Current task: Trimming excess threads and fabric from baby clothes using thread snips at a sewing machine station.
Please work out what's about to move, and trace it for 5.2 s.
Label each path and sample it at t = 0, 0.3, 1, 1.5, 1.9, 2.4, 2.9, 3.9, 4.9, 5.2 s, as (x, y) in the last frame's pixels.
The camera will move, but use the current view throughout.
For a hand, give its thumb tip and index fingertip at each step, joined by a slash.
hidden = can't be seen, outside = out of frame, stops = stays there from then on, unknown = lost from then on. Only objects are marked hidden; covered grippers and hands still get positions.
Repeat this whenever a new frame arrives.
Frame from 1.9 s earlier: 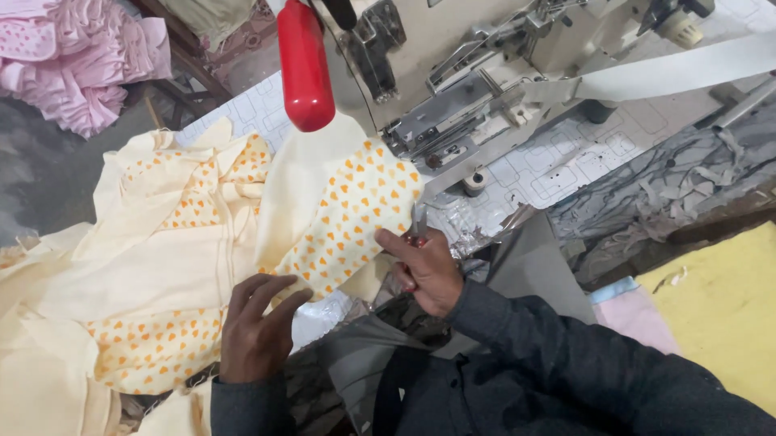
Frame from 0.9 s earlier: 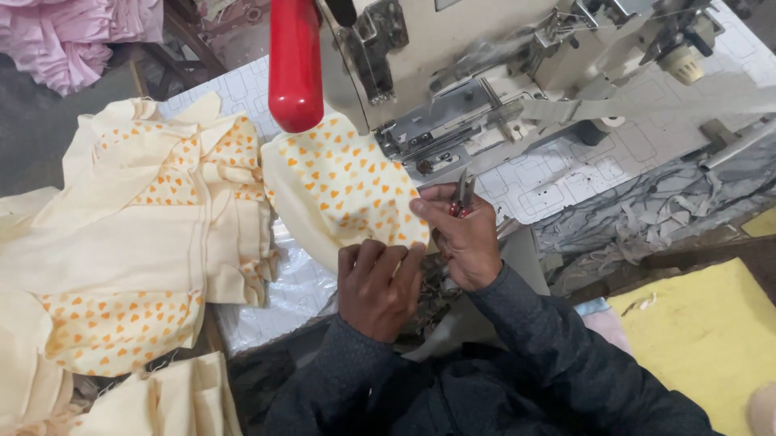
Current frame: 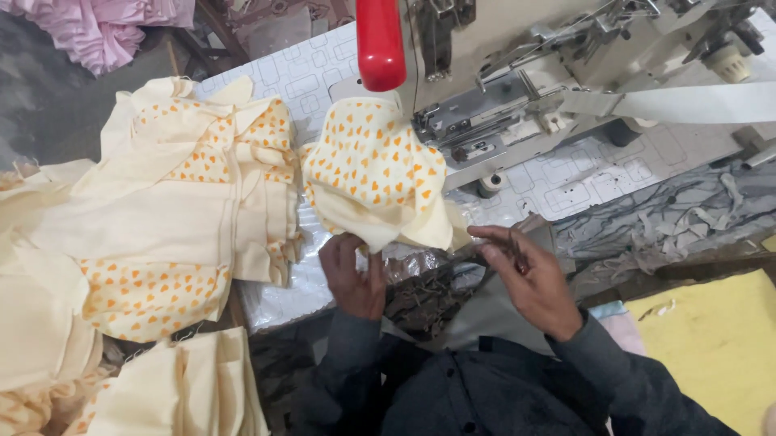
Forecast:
red-handled thread snips: (514, 252) (487, 240) (434, 216) (520, 186) (516, 190) (512, 186) (502, 213) (555, 216) (462, 225) (480, 209)
cream baby garment with orange hearts: (376, 179) (378, 228) (385, 254) (422, 237) (414, 211) (392, 198) (406, 195) (407, 216) (393, 172) (393, 164)
left hand: (376, 248)/(364, 245) (406, 336)/(403, 328) (413, 205)/(419, 190) (437, 205)/(443, 155) (389, 159)/(393, 137) (340, 109)/(311, 90) (401, 210)/(437, 205) (409, 243)/(392, 207) (443, 198)/(457, 158) (432, 224)/(446, 152)
right hand: (488, 248)/(474, 229) (395, 266)/(382, 254) (399, 226)/(404, 222) (484, 202)/(475, 200) (479, 211)/(477, 199) (462, 182)/(469, 175) (464, 204)/(474, 205) (506, 213)/(498, 210) (420, 220)/(435, 243) (439, 205)/(445, 221)

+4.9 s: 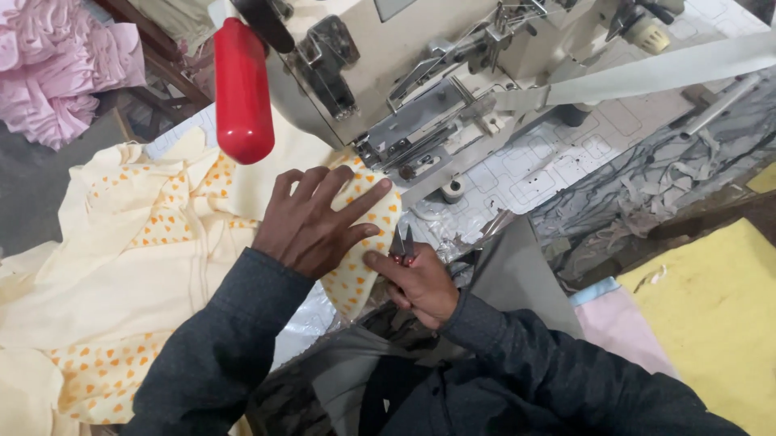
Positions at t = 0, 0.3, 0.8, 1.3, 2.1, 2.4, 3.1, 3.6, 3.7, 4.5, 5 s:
red-handled thread snips: (404, 248) (420, 228) (429, 200) (429, 197) (373, 308) (382, 316) (350, 381) (439, 212) (443, 207) (430, 194) (385, 264)
cream baby garment with orange hearts: (333, 206) (333, 197) (319, 187) (325, 185) (293, 164) stops
cream baby garment with orange hearts: (121, 285) (121, 285) (121, 285) (121, 285) (121, 285) (79, 306) outside (341, 237) (344, 229) (346, 233) (326, 203)
left hand: (379, 226)/(385, 185) (375, 252)/(373, 180) (375, 238)/(358, 204) (366, 218)/(359, 188) (165, 264)/(156, 242) (107, 264)/(101, 261) (248, 432)/(260, 380) (336, 158)/(326, 150) (325, 161)/(322, 153) (334, 153)/(330, 144) (376, 231)/(385, 178)
right hand: (361, 251)/(381, 270) (379, 232)/(390, 246) (386, 208)/(392, 211) (375, 198)/(382, 204) (356, 324)/(345, 326) (362, 329)/(355, 331) outside/(291, 417) (406, 218)/(407, 214) (408, 217)/(411, 213) (391, 195)/(398, 195) (344, 265)/(346, 266)

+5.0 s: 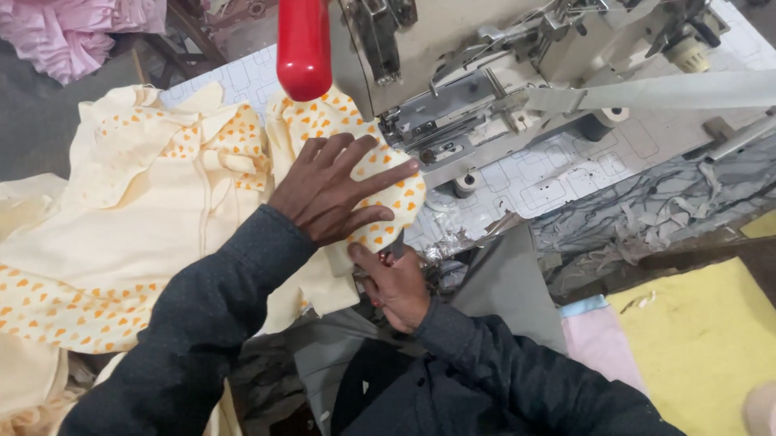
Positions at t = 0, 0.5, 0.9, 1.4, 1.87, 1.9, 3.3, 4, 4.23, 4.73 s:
red-handled thread snips: (393, 251) (422, 239) (460, 204) (469, 197) (449, 231) (433, 244) (307, 262) (301, 270) (295, 273) (237, 290)
cream baby garment with orange hearts: (279, 139) (281, 151) (282, 158) (283, 165) (265, 196) (264, 198) (247, 218) (250, 211) (247, 211) (114, 349)
cream baby garment with orange hearts: (346, 182) (344, 185) (364, 200) (379, 203) (379, 206) (377, 208) (376, 186) stops
left hand: (392, 217)/(410, 166) (399, 235)/(407, 156) (377, 212)/(375, 150) (293, 124)/(297, 96) (289, 285)/(282, 269) (288, 284)/(279, 268) (267, 283)/(259, 268) (280, 287)/(279, 270) (283, 293)/(280, 276) (5, 415)/outside
right hand: (352, 246)/(354, 247) (395, 232)/(380, 230) (426, 208)/(424, 195) (427, 202)/(429, 193) (440, 255)/(442, 213) (427, 263)/(423, 222) (304, 265)/(298, 265) (296, 287)/(296, 263) (302, 280)/(302, 265) (216, 313)/(221, 316)

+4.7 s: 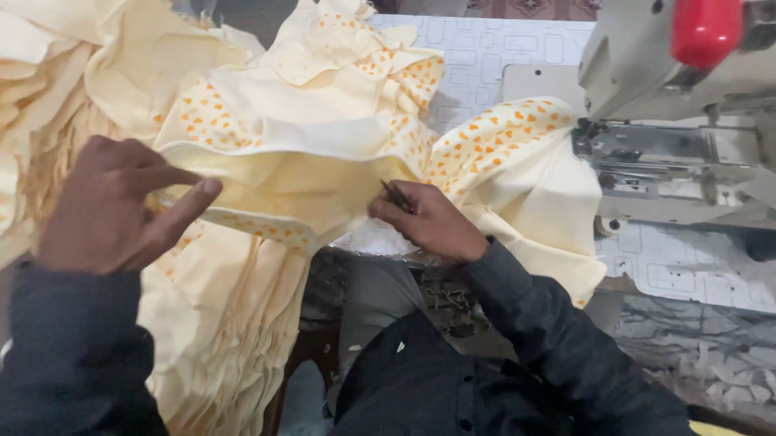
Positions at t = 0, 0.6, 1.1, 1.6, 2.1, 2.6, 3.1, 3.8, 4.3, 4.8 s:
red-handled thread snips: (399, 197) (370, 126) (398, 76) (62, 286) (364, 354) (679, 288) (676, 259) (623, 221) (621, 243) (627, 237)
cream baby garment with orange hearts: (291, 188) (301, 182) (285, 175) outside (375, 212) stops
cream baby garment with orange hearts: (527, 188) (527, 188) (527, 188) (527, 188) (527, 188) (528, 188) (510, 200) (489, 230) (494, 221) (489, 193)
left hand: (214, 188)/(205, 175) (307, 147)/(259, 147) (224, 204)/(243, 148) outside (260, 369)/(300, 322) (497, 235)/(491, 205) (448, 294)/(471, 264) (409, 333)/(407, 339) (392, 282)/(403, 294) (390, 241)/(419, 242)
right hand: (376, 205)/(372, 211) (359, 161)/(373, 127) (367, 113)/(361, 100) (60, 265)/(14, 268) (358, 345)/(338, 349) (662, 263)/(641, 259) (657, 238)/(639, 235) (588, 213)/(590, 203) (574, 239)/(586, 221) (583, 238)/(590, 212)

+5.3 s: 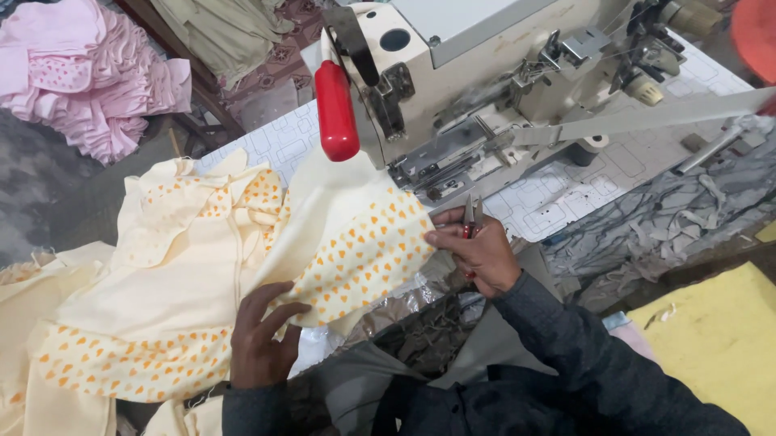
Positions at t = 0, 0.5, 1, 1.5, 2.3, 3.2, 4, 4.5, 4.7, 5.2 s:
red-handled thread snips: (470, 226) (424, 277) (446, 235) (468, 219) (489, 254) (436, 255) (483, 217) (457, 223) (469, 223) (463, 226)
cream baby garment with orange hearts: (346, 242) (349, 238) (358, 237) (368, 224) (363, 222) (375, 230) (406, 246) (373, 252) (369, 237) (390, 235)
left hand: (285, 322)/(306, 312) (282, 311)/(309, 305) (378, 338)/(391, 326) (432, 284)/(436, 277) (356, 302)/(360, 301) (417, 275)/(421, 252) (397, 234)/(385, 206) (345, 159)/(346, 155) (313, 170)/(285, 166) (369, 248)/(418, 235)
right hand: (439, 240)/(437, 216) (393, 271)/(389, 270) (417, 238)/(423, 236) (428, 226)/(449, 221) (466, 256)/(456, 249) (413, 264)/(422, 268) (453, 237)/(451, 232) (420, 230)/(425, 222) (427, 226)/(437, 214) (428, 235)/(431, 228)

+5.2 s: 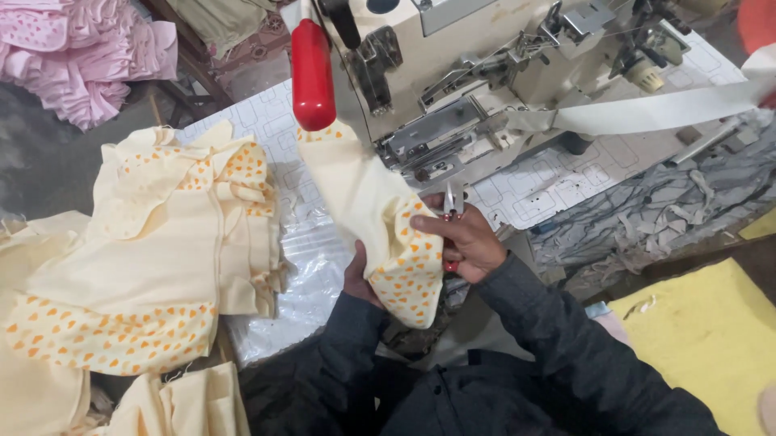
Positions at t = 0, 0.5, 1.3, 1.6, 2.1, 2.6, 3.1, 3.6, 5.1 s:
red-handled thread snips: (452, 212) (486, 223) (425, 255) (445, 239) (457, 203) (456, 205) (451, 278) (409, 310) (467, 218)
cream baby garment with orange hearts: (378, 218) (368, 225) (361, 206) (365, 196) (355, 184) (362, 187) (330, 164) (307, 151) (307, 151)
cream baby garment with orange hearts: (127, 272) (127, 272) (127, 272) (127, 272) (127, 272) (127, 272) (127, 272) (71, 302) (330, 227)
left hand: (356, 230)/(407, 219) (363, 230)/(343, 206) (399, 226)/(410, 191) (398, 245)/(403, 186) (386, 238)/(374, 204) (383, 216)/(380, 187) (352, 156)/(317, 125) (163, 231)/(134, 216) (389, 187)/(388, 175)
right hand: (416, 219)/(420, 212) (444, 225)/(446, 219) (381, 255)/(398, 271) (402, 237)/(408, 249) (417, 203)/(418, 207) (418, 205)/(416, 207) (420, 282)/(412, 295) (384, 322)/(381, 337) (434, 226)/(428, 229)

